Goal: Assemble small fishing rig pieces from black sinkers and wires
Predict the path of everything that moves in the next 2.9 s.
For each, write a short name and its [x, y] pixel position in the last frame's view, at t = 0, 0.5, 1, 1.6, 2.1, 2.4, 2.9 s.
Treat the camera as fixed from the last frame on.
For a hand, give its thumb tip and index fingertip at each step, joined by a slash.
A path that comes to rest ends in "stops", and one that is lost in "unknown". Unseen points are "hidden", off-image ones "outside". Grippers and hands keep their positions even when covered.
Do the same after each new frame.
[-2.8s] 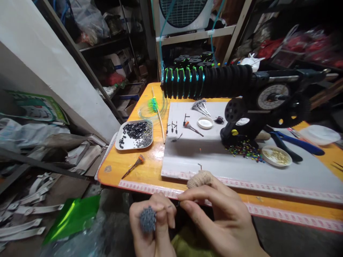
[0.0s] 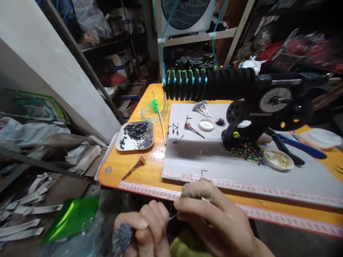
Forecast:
bundle of thin grey wires: [123, 238] [82, 233] [41, 228] [109, 140] [123, 128] [118, 179] [134, 218]
small black sinker: hidden hidden hidden hidden hidden [150, 180] [163, 217]
left hand: [143, 238]/[152, 233] [140, 220]/[134, 201] [88, 198]/[101, 199] [114, 139]/[122, 139] [126, 136]/[126, 136] [148, 176]/[145, 171] [163, 220]/[156, 216]

